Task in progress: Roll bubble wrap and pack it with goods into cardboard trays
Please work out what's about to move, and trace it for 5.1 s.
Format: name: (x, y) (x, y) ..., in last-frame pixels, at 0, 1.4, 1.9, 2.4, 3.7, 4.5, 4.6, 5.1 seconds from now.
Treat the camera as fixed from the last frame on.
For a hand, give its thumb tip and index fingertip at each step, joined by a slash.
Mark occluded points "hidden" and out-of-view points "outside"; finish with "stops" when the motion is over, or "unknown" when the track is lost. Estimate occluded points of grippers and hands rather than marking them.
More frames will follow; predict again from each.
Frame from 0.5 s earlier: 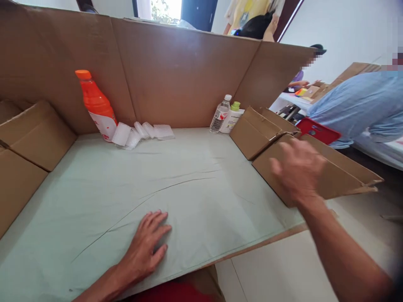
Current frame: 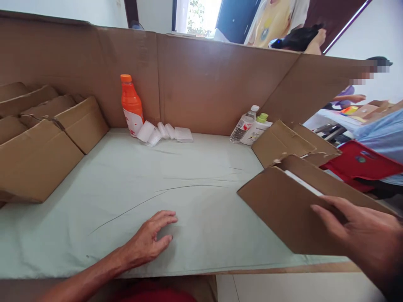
cardboard tray with white box: (302, 208) (151, 165) (154, 162) (139, 164) (148, 145) stops
bubble wrap sheet: (146, 132) (146, 132) (144, 132) (194, 164) (211, 169) (174, 216) (173, 223) (182, 206)
left hand: (168, 236)/(179, 222) (129, 188)/(129, 178) (129, 188)/(128, 179) (127, 190)/(122, 186) (131, 165)/(120, 153) (159, 227)/(162, 217) (159, 233)/(162, 226) (164, 219)/(171, 217)
right hand: (312, 202)/(311, 199) (186, 168)/(183, 173) (150, 127)/(150, 124) (218, 170)/(214, 170) (217, 170)/(214, 169) (177, 220)/(172, 214) (176, 201)/(173, 198) (206, 206)/(202, 200)

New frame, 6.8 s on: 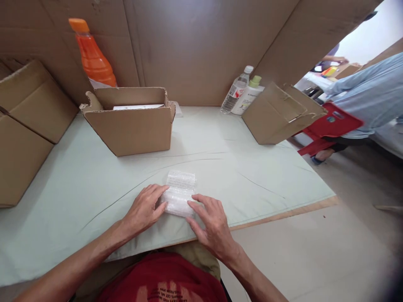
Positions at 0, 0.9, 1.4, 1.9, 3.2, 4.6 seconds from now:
cardboard tray with white box: (131, 122) (131, 122) (131, 122) (140, 123) (141, 125) (144, 121)
bubble wrap sheet: (179, 195) (176, 215) (168, 214) (173, 106) (105, 106) (116, 114)
left hand: (164, 201)/(170, 189) (174, 222)/(169, 188) (153, 231)/(167, 199) (126, 148)/(108, 128) (122, 145)/(113, 131) (122, 147)/(110, 132)
right hand: (189, 214)/(184, 202) (179, 212)/(178, 204) (174, 217)/(176, 217) (169, 95)/(174, 90) (102, 108)/(106, 108) (184, 118)/(192, 111)

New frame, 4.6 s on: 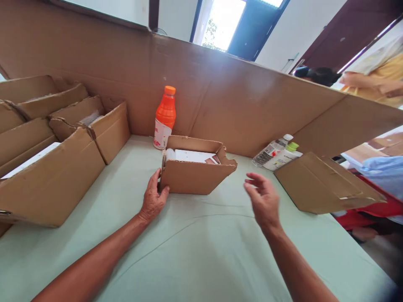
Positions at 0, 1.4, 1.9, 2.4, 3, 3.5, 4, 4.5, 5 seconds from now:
cardboard tray with white box: (194, 168) (130, 146) (127, 138) (123, 137) stops
cardboard tray with purple tissue packs: (322, 185) (322, 185) (322, 185) (322, 185) (322, 185) (322, 185) (322, 185) (329, 190) (305, 228)
left hand: (166, 187)/(159, 169) (141, 186)/(128, 169) (136, 175)/(125, 163) (136, 173)/(131, 161) (132, 176)/(128, 167) (163, 202)/(159, 189) outside/(260, 287) (227, 241)/(228, 220) (213, 262)/(212, 231)
right hand: (243, 181)/(247, 173) (147, 172)/(147, 154) (141, 174)/(141, 155) (138, 171)/(138, 156) (137, 193)/(138, 181) (182, 287)/(174, 259) (285, 226)/(279, 215) (329, 186)/(340, 193) (340, 257)/(329, 257)

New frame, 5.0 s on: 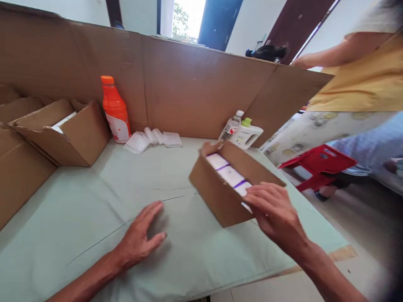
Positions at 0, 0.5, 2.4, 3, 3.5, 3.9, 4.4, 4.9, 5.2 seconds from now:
cardboard tray with purple tissue packs: (233, 185) (194, 205) (155, 166) (156, 158) (149, 154) (149, 158) stops
bubble wrap sheet: (173, 139) (173, 139) (173, 139) (173, 139) (173, 139) (173, 139) (218, 184) (151, 216) (155, 216)
left hand: (162, 232)/(165, 206) (150, 229)/(147, 201) (138, 192)/(133, 181) (132, 182)/(130, 175) (128, 182)/(124, 170) (125, 180)/(125, 172) (126, 194)/(124, 176) (106, 226)/(113, 209) (130, 236)/(141, 221)
right hand: (252, 201)/(244, 203) (241, 220)/(232, 207) (232, 205)/(227, 208) (179, 177)/(180, 173) (167, 218)/(156, 215) unknown

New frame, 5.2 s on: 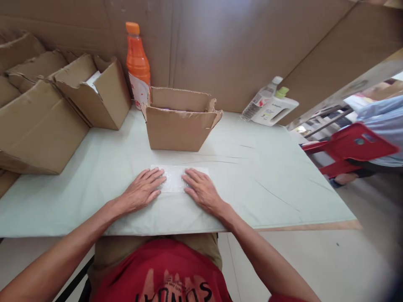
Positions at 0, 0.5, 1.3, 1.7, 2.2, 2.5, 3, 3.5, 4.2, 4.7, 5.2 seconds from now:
cardboard tray with purple tissue packs: (180, 121) (180, 121) (180, 121) (180, 121) (180, 121) (180, 121) (184, 121) (123, 143) (62, 132) (66, 128) (66, 128)
bubble wrap sheet: (176, 179) (180, 180) (190, 173) (186, 103) (184, 109) (183, 111) (51, 119) stops
left hand: (160, 189)/(168, 180) (152, 178)/(151, 172) (160, 179)/(166, 178) (165, 100)/(148, 114) (162, 98)/(153, 109) (176, 108)/(160, 118) (159, 136)/(154, 121) (116, 195)/(96, 178) (96, 191)/(77, 175) (100, 189)/(86, 174) (96, 187)/(79, 167)
right hand: (184, 188)/(180, 178) (207, 177)/(208, 171) (217, 179)/(209, 176) (207, 94)/(206, 112) (204, 106)/(209, 118) unknown

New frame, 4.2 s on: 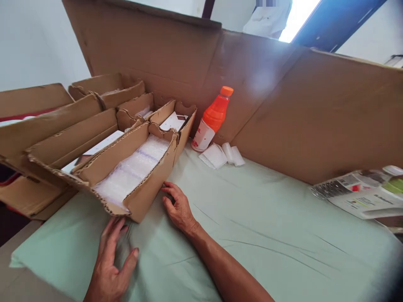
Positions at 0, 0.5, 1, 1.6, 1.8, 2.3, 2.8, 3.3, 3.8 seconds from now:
bubble wrap sheet: (133, 170) (133, 170) (133, 170) (133, 170) (140, 169) (208, 122) (213, 156) stops
left hand: (130, 244)/(121, 219) (133, 241)/(128, 217) (132, 241)/(128, 211) (133, 241)/(130, 212) (134, 239)/(133, 213) (151, 266)/(172, 259) (191, 206)/(199, 199) stops
right hand: (165, 199)/(159, 192) (168, 195)/(163, 194) (164, 198)/(156, 197) (155, 183)/(145, 180) (133, 158)/(138, 154) (226, 108)/(229, 112) (196, 118)/(192, 118) (171, 133)/(170, 136) unknown

